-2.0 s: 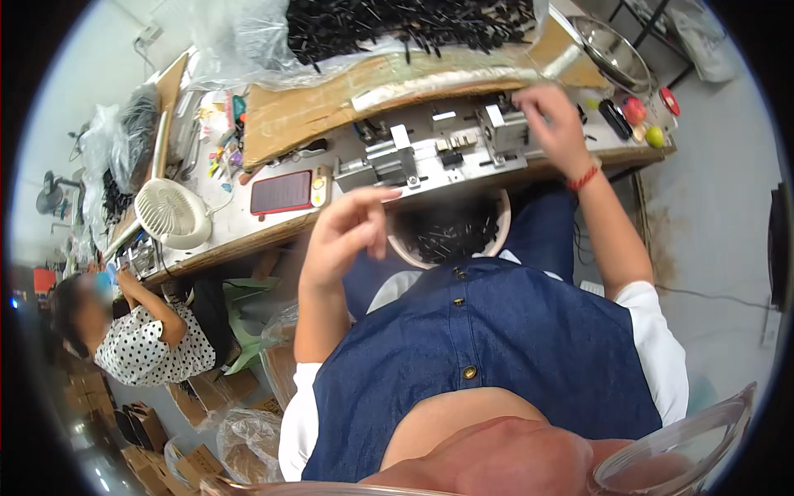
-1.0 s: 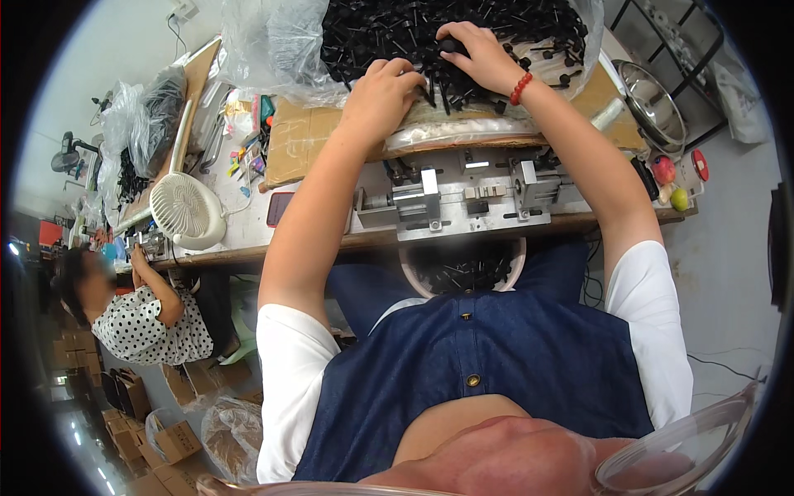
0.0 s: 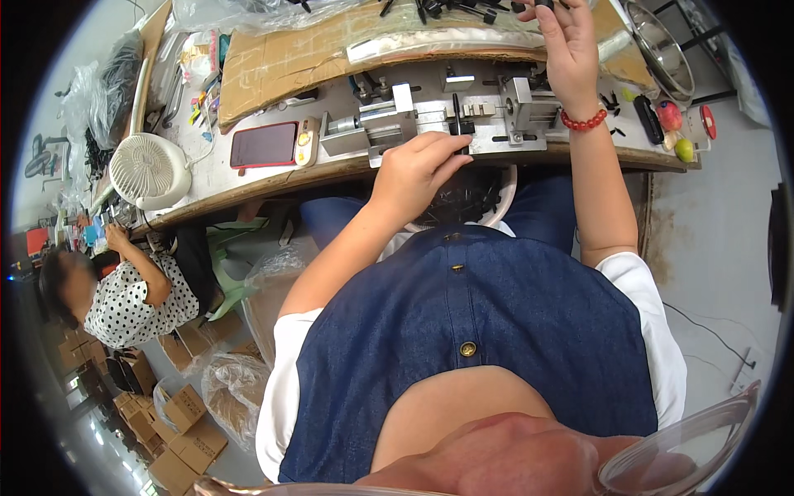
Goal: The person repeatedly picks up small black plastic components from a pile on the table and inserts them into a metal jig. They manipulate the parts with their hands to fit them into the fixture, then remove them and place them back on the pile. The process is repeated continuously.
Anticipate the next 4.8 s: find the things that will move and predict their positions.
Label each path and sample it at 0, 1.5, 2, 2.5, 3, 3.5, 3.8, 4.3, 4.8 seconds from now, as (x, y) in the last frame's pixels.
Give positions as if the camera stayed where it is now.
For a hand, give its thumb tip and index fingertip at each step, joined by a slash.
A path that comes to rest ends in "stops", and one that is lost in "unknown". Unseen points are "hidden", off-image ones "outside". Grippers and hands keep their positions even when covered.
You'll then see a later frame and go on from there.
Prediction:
black plastic wand with cap: (542, 4) (529, 81) (529, 105) (528, 122) (459, 110) (459, 108) (467, 145) hidden hidden
black plastic wand with cap: hidden hidden hidden hidden hidden (391, 2) outside (458, 121) (458, 106)
left hand: (466, 160)/(466, 138) (471, 145)/(468, 123) (471, 144)/(467, 122) (472, 147)/(470, 123) (434, 2)/outside outside outside (462, 152)/(468, 134) (466, 146)/(472, 121)
right hand: (542, 11)/outside (532, 105)/(531, 86) (529, 128)/(527, 111) (530, 145)/(527, 129) (473, 149)/(468, 136) (473, 147)/(467, 135) (482, 56)/(482, 38) (509, 5)/(517, 12) (559, 44)/(550, 40)

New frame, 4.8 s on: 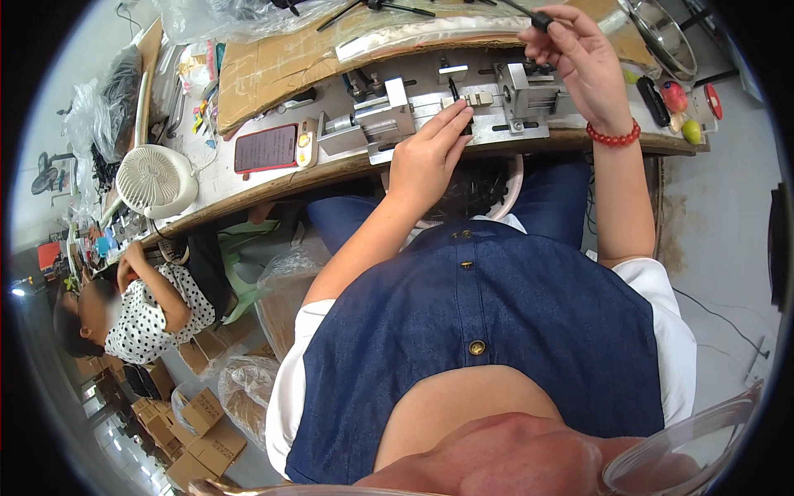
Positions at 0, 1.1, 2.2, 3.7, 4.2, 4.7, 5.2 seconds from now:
black plastic wand with cap: (532, 16) (517, 90) (458, 99) hidden hidden hidden hidden
black plastic wand with cap: hidden hidden hidden (475, 110) (456, 100) (456, 98) (457, 104)
black plastic wand with cap: hidden hidden hidden hidden hidden (400, 18) (421, 122)
left hand: (468, 137)/(472, 111) (470, 137)/(471, 110) (397, 8)/outside (414, 56)/(428, 32) outside (408, 33)/(405, 11) (419, 136)/(419, 113)
right hand: (553, 26)/(544, 22) (533, 107)/(524, 89) (475, 136)/(471, 126) (491, 131)/(487, 114) (476, 139)/(466, 125) stops

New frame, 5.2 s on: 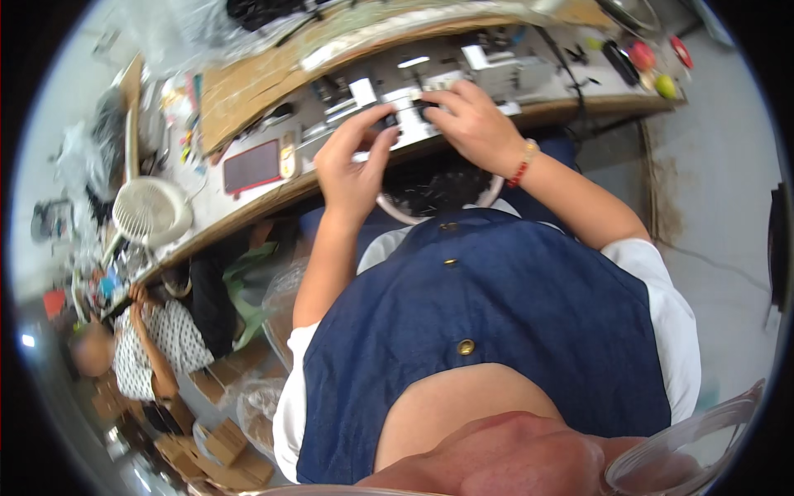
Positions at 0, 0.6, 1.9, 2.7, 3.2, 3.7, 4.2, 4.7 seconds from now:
black plastic wand with cap: (421, 97) (393, 83) hidden (432, 78) (421, 86) (419, 88) (415, 88) (438, 95)
black plastic wand with cap: (387, 118) (368, 195) (387, 230) (404, 211) (408, 217) (403, 212) (399, 212) (417, 118)
left hand: (387, 132)/(383, 109) (371, 203)/(368, 183) (393, 237)/(384, 223) (412, 219)/(406, 203) (409, 226)/(405, 209) (407, 221)/(404, 204) (406, 220)/(403, 203) (423, 149)/(426, 130)
right hand: (442, 124)/(433, 114) (396, 127)/(404, 123) (446, 119)/(436, 109) (452, 102)/(444, 91) (442, 117)/(436, 110) (437, 130)/(432, 119) (434, 133)/(430, 120) (457, 126)/(449, 110)

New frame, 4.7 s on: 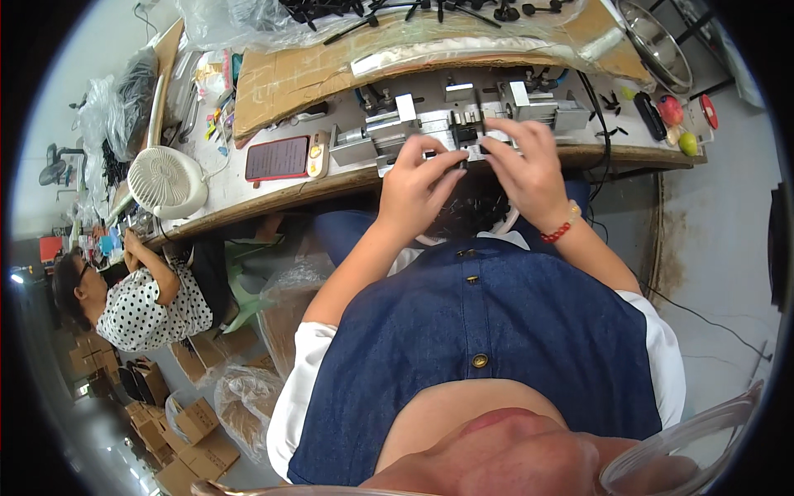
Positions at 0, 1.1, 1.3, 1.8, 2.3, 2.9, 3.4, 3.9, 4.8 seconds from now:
black plastic wand with cap: (481, 124) (479, 154) (470, 162) (459, 153) (459, 173) (464, 206) hidden hidden hidden
black plastic wand with cap: (457, 141) (465, 156) hidden hidden hidden hidden hidden hidden hidden
black plastic wand with cap: hidden hidden hidden hidden hidden hidden (380, 10) (453, 117) (463, 118)
black plastic wand with cap: hidden hidden hidden hidden hidden hidden (508, 6) (519, 5) (513, 60)
left hand: (456, 173)/(463, 155) (455, 128)/(466, 122) (449, 130)/(463, 135) (431, 126)/(448, 124) (386, 119)/(401, 108) (434, 224)/(447, 213) (384, 18)/(372, 10) (454, 129)/(457, 107) (470, 156)/(476, 131)
right hand: (493, 157)/(489, 141) (497, 191)/(489, 176) (494, 202)/(474, 184) (494, 196)/(468, 178) (498, 220)/(473, 204) (489, 216)/(477, 209) (505, 15)/(505, 4) (527, 15)/(523, 6) (526, 88)/(519, 66)

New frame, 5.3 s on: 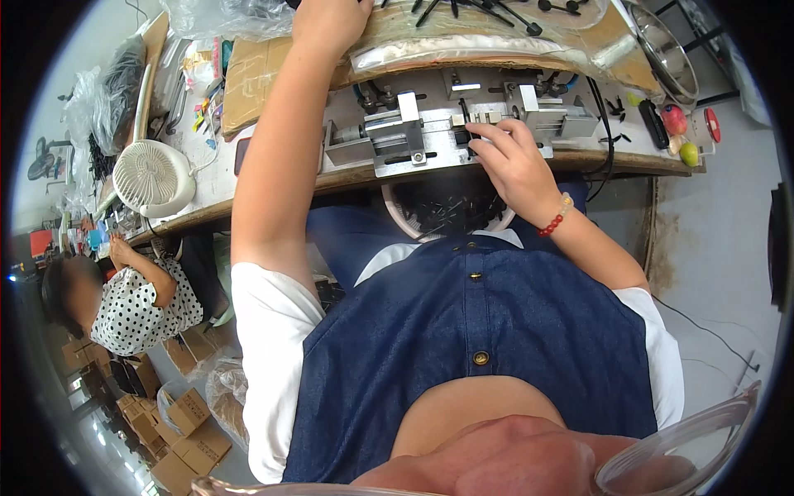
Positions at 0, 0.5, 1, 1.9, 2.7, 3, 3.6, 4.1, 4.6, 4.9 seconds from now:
black plastic wand with cap: (468, 120) (467, 161) hidden hidden hidden hidden hidden hidden hidden hidden
black plastic wand with cap: hidden hidden hidden (395, 13) (441, 56) (466, 129) (465, 113) hidden hidden hidden
black plastic wand with cap: hidden hidden hidden hidden (544, 27) (564, 33) (527, 96) (466, 116) (466, 160) hidden
black plastic wand with cap: hidden hidden hidden hidden hidden hidden hidden hidden (439, 60) (470, 128)
left hand: outside (370, 1)/outside (374, 33)/(367, 9) (386, 27)/outside (443, 85)/(450, 60) (471, 162)/(474, 145) (475, 156)/(481, 127) (366, 11)/(369, 11) (444, 98)/(444, 75) (475, 160)/(477, 142)
right hand: (483, 159)/(476, 146) (489, 100)/(492, 77) outside outside (548, 34)/(550, 22) (567, 44)/(567, 27) (533, 125)/(530, 106) (483, 157)/(476, 144) (527, 49)/(536, 38) (541, 26)/(552, 25)

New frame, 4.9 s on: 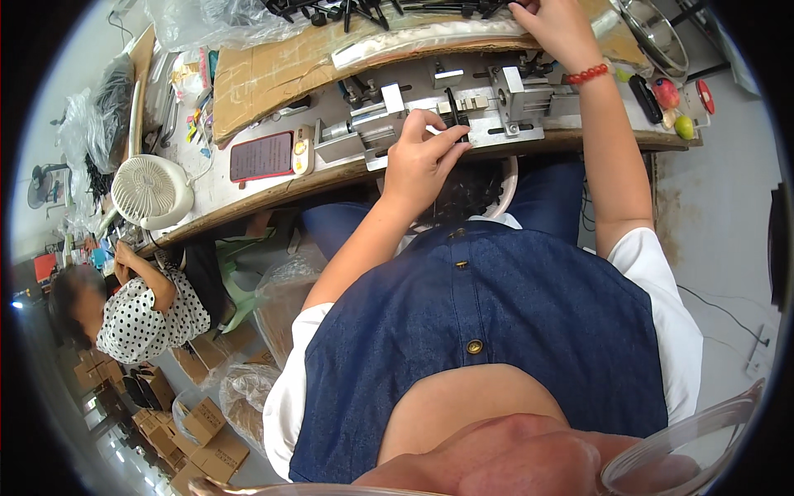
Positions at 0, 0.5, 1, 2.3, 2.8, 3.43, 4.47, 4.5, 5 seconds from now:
black plastic wand with cap: (455, 115) (448, 97) hidden hidden hidden hidden hidden hidden hidden
black plastic wand with cap: (519, 6) (516, 59) (450, 103) hidden hidden hidden hidden hidden hidden
black plastic wand with cap: hidden hidden (361, 12) (448, 102) hidden hidden hidden hidden hidden
black plastic wand with cap: hidden hidden hidden hidden outside (501, 23) hidden hidden hidden
black plastic wand with cap: hidden hidden hidden hidden hidden (346, 18) (455, 115) (454, 116) (448, 102)
left hand: (464, 147)/(464, 129) (458, 135)/(460, 111) outside (462, 142)/(465, 123) (458, 137)/(463, 106) (350, 22)/(343, 11) (455, 146)/(458, 127) (455, 148)/(460, 129) (460, 143)/(465, 123)
right hand: (517, 8)/(528, 6) (525, 88)/(525, 71) (470, 143)/(463, 132) (468, 1)/outside outside (504, 48)/(505, 30) (532, 2)/outside (527, 2)/outside (572, 26)/(561, 14)

